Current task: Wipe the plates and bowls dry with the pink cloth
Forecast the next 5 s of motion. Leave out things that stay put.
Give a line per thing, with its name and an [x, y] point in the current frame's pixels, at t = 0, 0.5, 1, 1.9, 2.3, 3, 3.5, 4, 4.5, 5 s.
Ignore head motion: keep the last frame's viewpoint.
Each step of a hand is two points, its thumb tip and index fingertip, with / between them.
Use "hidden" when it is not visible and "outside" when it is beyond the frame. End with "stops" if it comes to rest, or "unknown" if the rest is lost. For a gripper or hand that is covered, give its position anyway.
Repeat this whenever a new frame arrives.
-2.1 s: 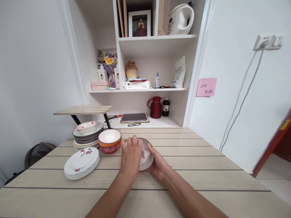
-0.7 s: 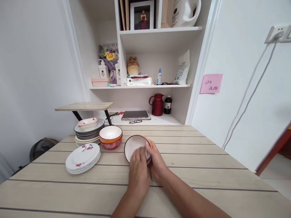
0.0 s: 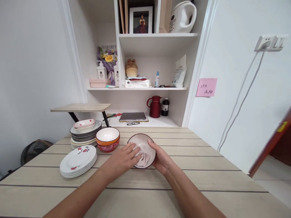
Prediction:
orange bowl with white inside: [141, 151] [139, 144] [146, 144] [135, 142] [140, 147] [142, 145] [145, 144] [141, 151] [141, 143] [144, 148]
pink cloth: [142, 158] [147, 149] [153, 153] [138, 144] [140, 145] [141, 145] [147, 144] [139, 149] [145, 142] [147, 148]
left hand: [135, 160]/[143, 157] [139, 157]/[147, 147] [147, 163]/[159, 152] [138, 155]/[144, 147] [146, 160]/[153, 149] [141, 157]/[147, 151] [151, 158]/[156, 146] [135, 162]/[141, 158] [146, 158]/[151, 142] [144, 163]/[152, 156]
right hand: [148, 140]/[144, 140] [148, 142]/[150, 133] [155, 137]/[153, 131] [147, 144]/[149, 131] [151, 142]/[151, 129] [149, 145]/[152, 131] [153, 141]/[151, 132] [147, 146]/[145, 134] [150, 141]/[152, 131] [154, 139]/[149, 131]

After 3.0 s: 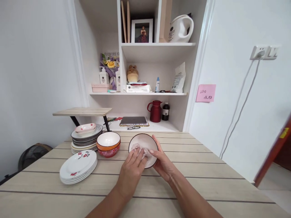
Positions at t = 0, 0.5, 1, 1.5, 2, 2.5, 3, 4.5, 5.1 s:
orange bowl with white inside: [143, 151] [146, 150] [143, 157] [142, 149] [145, 153] [143, 154] [149, 151] [147, 154] [148, 156]
pink cloth: [142, 151] [149, 149] [140, 155] [146, 148] [148, 154] [141, 153] [150, 150] [152, 157] [146, 157]
left hand: [142, 163]/[149, 157] [152, 164]/[158, 152] [136, 169]/[142, 164] [147, 164]/[152, 147] [145, 169]/[154, 162] [141, 166]/[148, 160] [153, 164]/[158, 155] [151, 170]/[157, 160] [144, 165]/[147, 162]
right hand: [150, 150]/[153, 136] [155, 147]/[152, 138] [149, 152]/[147, 140] [152, 147]/[153, 136] [155, 145]/[151, 136] [149, 151]/[150, 137] [156, 145]/[155, 136] [156, 146]/[152, 138] [156, 144]/[156, 136]

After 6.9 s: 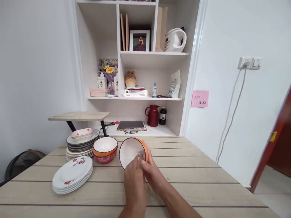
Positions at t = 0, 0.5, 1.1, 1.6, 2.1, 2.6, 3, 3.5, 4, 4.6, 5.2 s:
orange bowl with white inside: [134, 154] [136, 157] [140, 161] [141, 161] [138, 156] [140, 164] [142, 151] [144, 152] [148, 156] [142, 155] [146, 158]
pink cloth: [141, 155] [145, 154] [138, 164] [140, 164] [145, 154] [138, 162] [142, 155] [150, 149] [149, 158] [146, 155] [149, 165]
left hand: [141, 165]/[143, 153] [144, 166]/[148, 154] [137, 173]/[139, 169] [137, 170]/[141, 167] [145, 167]/[149, 158] [136, 173]/[137, 169] [138, 162]/[143, 159] [148, 164]/[155, 153] [146, 167]/[151, 163] [146, 167]/[152, 160] [144, 168]/[150, 166]

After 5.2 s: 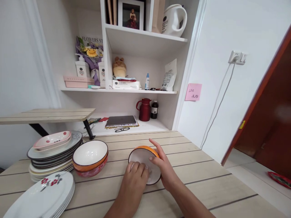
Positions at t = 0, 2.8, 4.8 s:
orange bowl with white inside: [145, 165] [165, 137] [165, 136]
pink cloth: [148, 171] [135, 166] hidden
left hand: [142, 175]/[149, 172] [141, 166]/[137, 168] unknown
right hand: [150, 158]/[150, 140] [171, 135]/[171, 136] [101, 149]/[105, 145]

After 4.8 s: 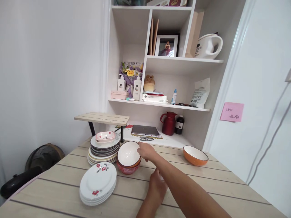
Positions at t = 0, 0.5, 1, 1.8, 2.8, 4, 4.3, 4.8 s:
orange bowl with white inside: [129, 155] [163, 143] [175, 167] [172, 172] [171, 176] [178, 175] [179, 167] [177, 169]
pink cloth: hidden [158, 173] [160, 175] [152, 166] [160, 160] [173, 169] [179, 172] [177, 173]
right hand: [136, 151]/[137, 148] [171, 150]/[168, 148] [186, 170]/[179, 165] [181, 182]/[176, 157] [176, 193]/[173, 163] [180, 168]/[175, 161] [185, 163]/[178, 163] [184, 163]/[178, 161]

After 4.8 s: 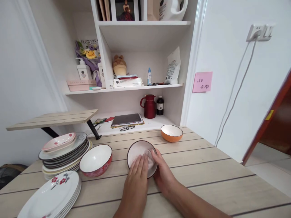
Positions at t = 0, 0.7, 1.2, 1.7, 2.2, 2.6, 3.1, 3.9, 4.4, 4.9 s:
orange bowl with white inside: [142, 159] [142, 161] [147, 158] [145, 160] [151, 168] [134, 157] [143, 157] [139, 158] stops
pink cloth: [149, 159] [151, 163] [150, 163] [151, 165] [153, 167] [142, 153] [149, 158] [146, 157] [153, 158] [148, 160]
left hand: [140, 178]/[149, 158] [145, 178]/[155, 168] [144, 173]/[152, 168] [141, 179]/[157, 166] [150, 179]/[157, 175] [142, 172]/[147, 160] [149, 173]/[156, 163] [143, 172]/[148, 163] [147, 174]/[156, 166] [145, 173]/[151, 166]
right hand: [152, 149]/[149, 147] [151, 148]/[147, 147] [155, 145]/[150, 143] [154, 147]/[150, 144] [154, 153]/[149, 147] [142, 169]/[147, 141] [151, 150]/[149, 140] [148, 168]/[147, 140] unknown

